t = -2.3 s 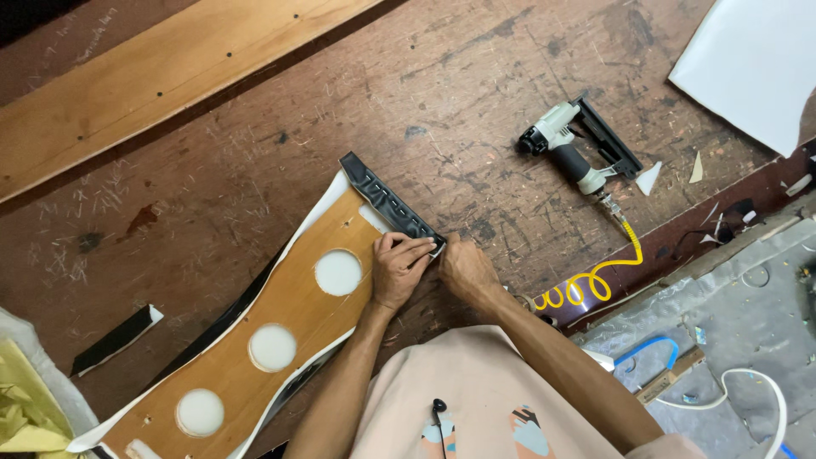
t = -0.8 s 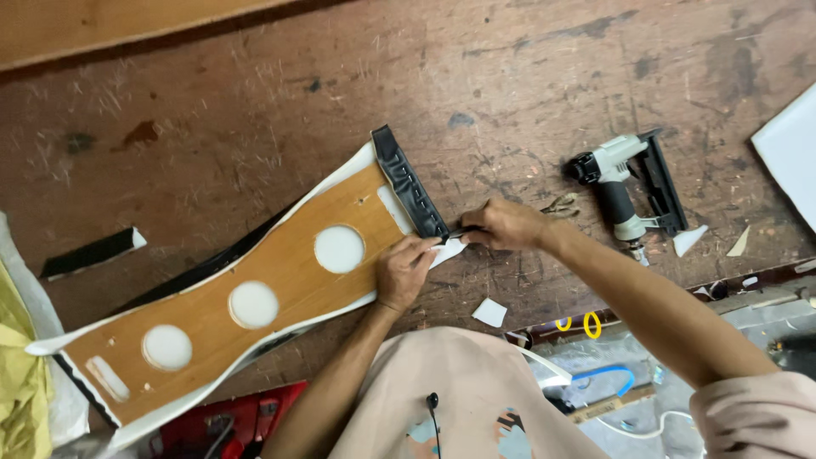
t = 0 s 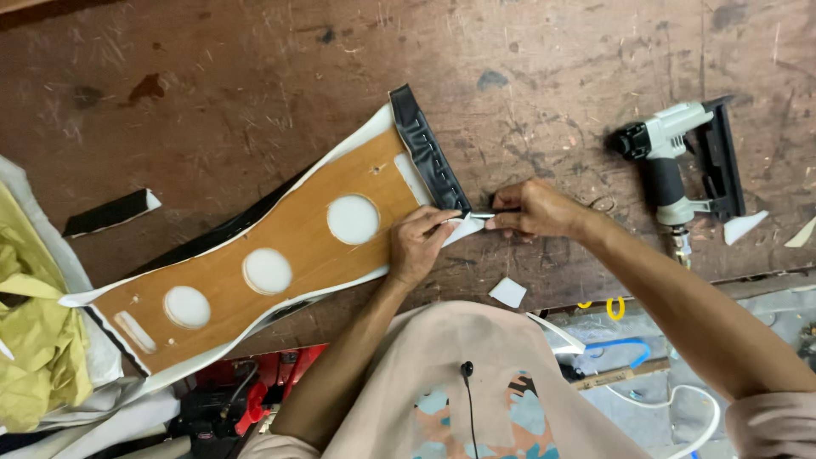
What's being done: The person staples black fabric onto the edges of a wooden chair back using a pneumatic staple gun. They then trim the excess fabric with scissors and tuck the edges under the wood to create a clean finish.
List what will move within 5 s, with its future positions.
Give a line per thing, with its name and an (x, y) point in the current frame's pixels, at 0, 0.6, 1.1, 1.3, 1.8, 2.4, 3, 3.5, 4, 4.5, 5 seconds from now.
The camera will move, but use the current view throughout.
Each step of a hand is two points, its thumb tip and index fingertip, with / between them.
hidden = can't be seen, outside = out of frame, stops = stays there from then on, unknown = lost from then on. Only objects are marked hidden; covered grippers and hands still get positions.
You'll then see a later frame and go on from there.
wooden chair back with three holes and black fabric: (267, 270) (271, 273) (269, 270) (265, 271) (264, 268) (264, 265) (267, 269) (270, 268) (264, 270) (267, 264) (248, 279)
large metal scissors: (535, 214) (545, 215) (548, 201) (545, 202) (545, 195) (547, 189) (556, 207) (546, 203) (549, 194) (560, 194) (457, 116)
small folded white fabric scrap: hidden hidden hidden hidden hidden hidden (460, 218) (470, 229) (469, 231) (433, 276) (288, 328)
left hand: (453, 226)/(456, 214) (458, 230)/(462, 216) (461, 234)/(464, 225) (460, 233)/(463, 225) (463, 236)/(465, 226) (464, 233)/(465, 223) (449, 219)/(453, 210) (458, 231)/(464, 219) (464, 235)/(467, 227) (411, 289)/(417, 274) (301, 302)/(316, 293)
right hand: (489, 229)/(504, 230) (482, 229)/(500, 225) (478, 219)/(494, 212) (478, 216)/(494, 207) (477, 214)/(489, 205) (492, 205)/(490, 201) (489, 215)/(502, 210) (495, 220)/(489, 202) (490, 205)/(491, 204) (489, 201)/(500, 187) (422, 136)/(438, 114)

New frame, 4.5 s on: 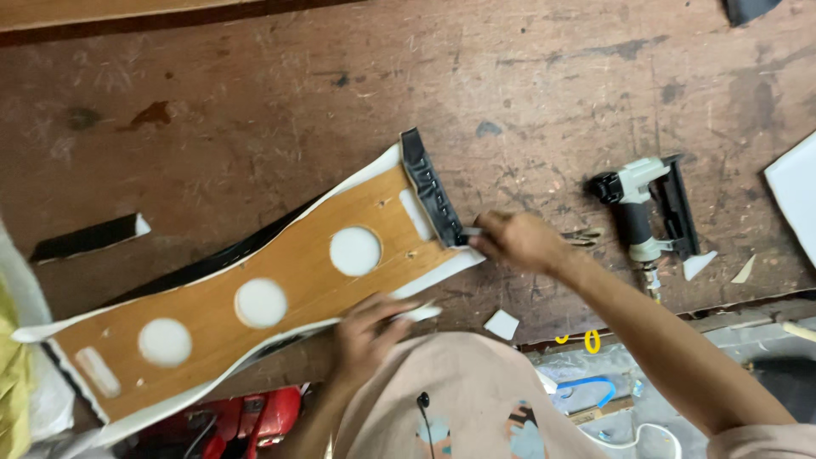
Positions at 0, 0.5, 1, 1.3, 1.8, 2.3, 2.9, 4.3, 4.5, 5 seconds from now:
wooden chair back with three holes and black fabric: (260, 302) (241, 317) (233, 351) (303, 157) (432, 56) (425, 72) (420, 81) (390, 146) (392, 149) (389, 132)
large metal scissors: (533, 236) (442, 168) (573, 283) (613, 343) (595, 452) (539, 439) (558, 422) (449, 319) (458, 322) (453, 312)
small folded white fabric scrap: (422, 312) (269, 363) (100, 418) stops
left hand: (402, 325)/(408, 311) (279, 347)/(293, 338) (303, 360)/(280, 331) (297, 208)/(274, 150) (372, 42)/(379, 1) (372, 273)/(388, 258) (372, 309)/(387, 300) (389, 292)/(397, 280) (394, 290)/(401, 279) (400, 281)/(403, 271)
right hand: (472, 242)/(481, 230) (412, 184)/(425, 166) (540, 257)/(537, 231) (577, 326)/(580, 311) (627, 430)/(619, 416) outside/(527, 409) (550, 431)/(533, 416) (422, 328)/(434, 324) (409, 320)/(425, 308) (401, 310)/(420, 301)

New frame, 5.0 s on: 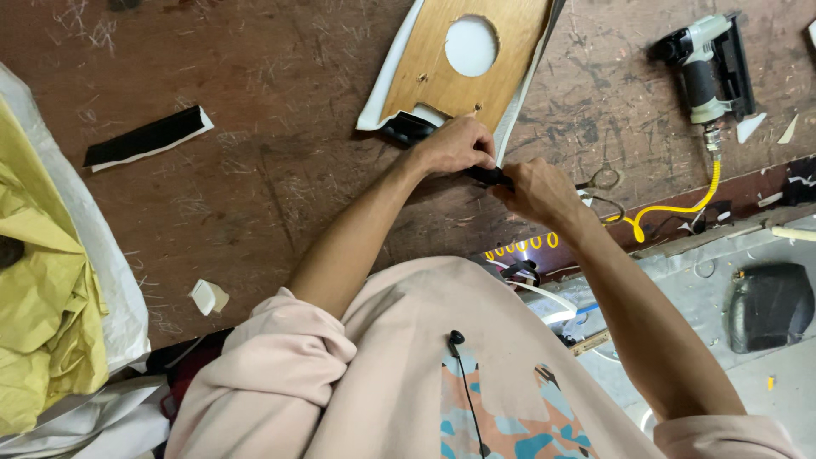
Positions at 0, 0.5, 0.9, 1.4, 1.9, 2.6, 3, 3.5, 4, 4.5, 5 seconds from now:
wooden chair back with three holes and black fabric: (487, 6) outside outside outside outside outside outside outside outside outside outside
large metal scissors: (548, 189) (548, 188) (552, 189) (549, 193) (549, 195) (548, 194) (549, 194) (547, 201) (556, 210) (528, 241) (519, 238)
left hand: (489, 167)/(489, 160) (497, 178)/(498, 167) (491, 181)/(497, 170) (497, 173)/(498, 162) (504, 172)/(499, 163) (501, 169)/(499, 162) (501, 173)/(500, 164) (500, 174)/(500, 166) (503, 172)/(505, 167) (512, 168)/(519, 159) (501, 176)/(513, 168)
right hand: (494, 193)/(510, 185) (503, 194)/(517, 186) (506, 202)/(517, 184) (497, 196)/(509, 185) (495, 191)/(513, 191) (498, 188)/(514, 187) (496, 192)/(512, 185) (498, 193)/(509, 191) (502, 194)/(513, 192) (508, 211)/(509, 204) (504, 210)/(509, 217)

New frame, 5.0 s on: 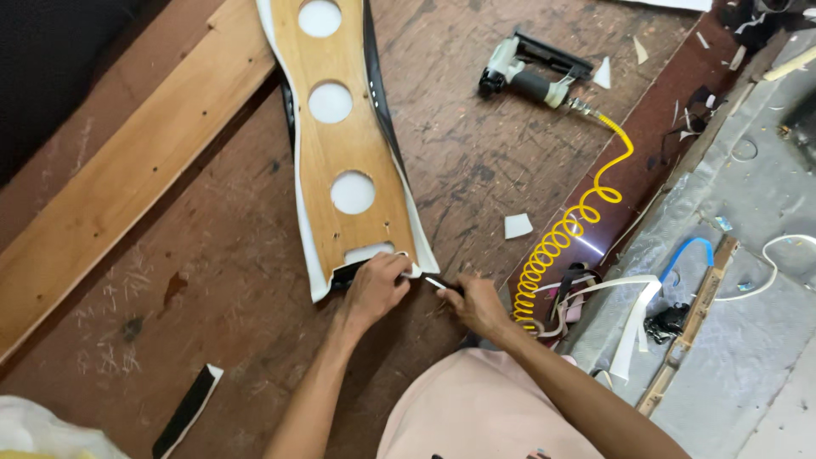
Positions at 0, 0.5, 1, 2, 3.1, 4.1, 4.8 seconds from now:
wooden chair back with three holes and black fabric: (330, 102) (342, 97) (355, 100) (334, 124) (352, 126) (339, 121) (352, 132)
large metal scissors: (469, 298) (466, 303) (457, 313) (450, 317) (453, 320) (502, 270) (501, 260)
small white-backed fabric scrap: (412, 270) (422, 263) (431, 271) (417, 269) (433, 268) (380, 398) (358, 411)
left hand: (405, 279)/(406, 268) (410, 276)/(413, 268) (419, 280)/(420, 272) (413, 273)/(404, 279) (419, 271)/(418, 280) (370, 389)/(366, 376) (429, 304)/(429, 292)
right hand: (439, 291)/(451, 290) (437, 288)/(450, 292) (432, 287)/(439, 295) (426, 291)/(426, 304) (437, 283)/(435, 287) (487, 237)/(487, 244) (481, 234)/(487, 221)

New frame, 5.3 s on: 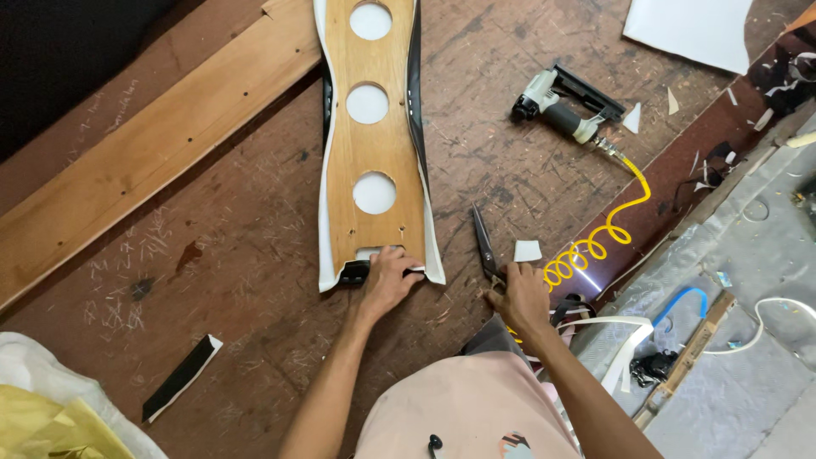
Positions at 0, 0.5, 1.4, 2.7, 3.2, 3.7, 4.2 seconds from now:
wooden chair back with three holes and black fabric: (367, 103) (368, 102) (369, 103) (372, 94) (373, 90) (374, 77) (380, 74)
large metal scissors: (491, 265) (500, 284) (474, 274) (470, 276) (462, 278) (451, 263) (440, 261)
left hand: (420, 279)/(420, 268) (423, 273)/(423, 264) (424, 269)/(425, 262) (440, 261)/(442, 252) (446, 255)/(446, 245) (452, 239)/(449, 231) (458, 234)/(456, 227)
right hand: (490, 294)/(504, 273) (523, 313)/(511, 307) (504, 298)/(505, 283) (492, 291)/(488, 279) (475, 295)/(472, 278) (461, 283)/(460, 270) (448, 281)/(448, 268)

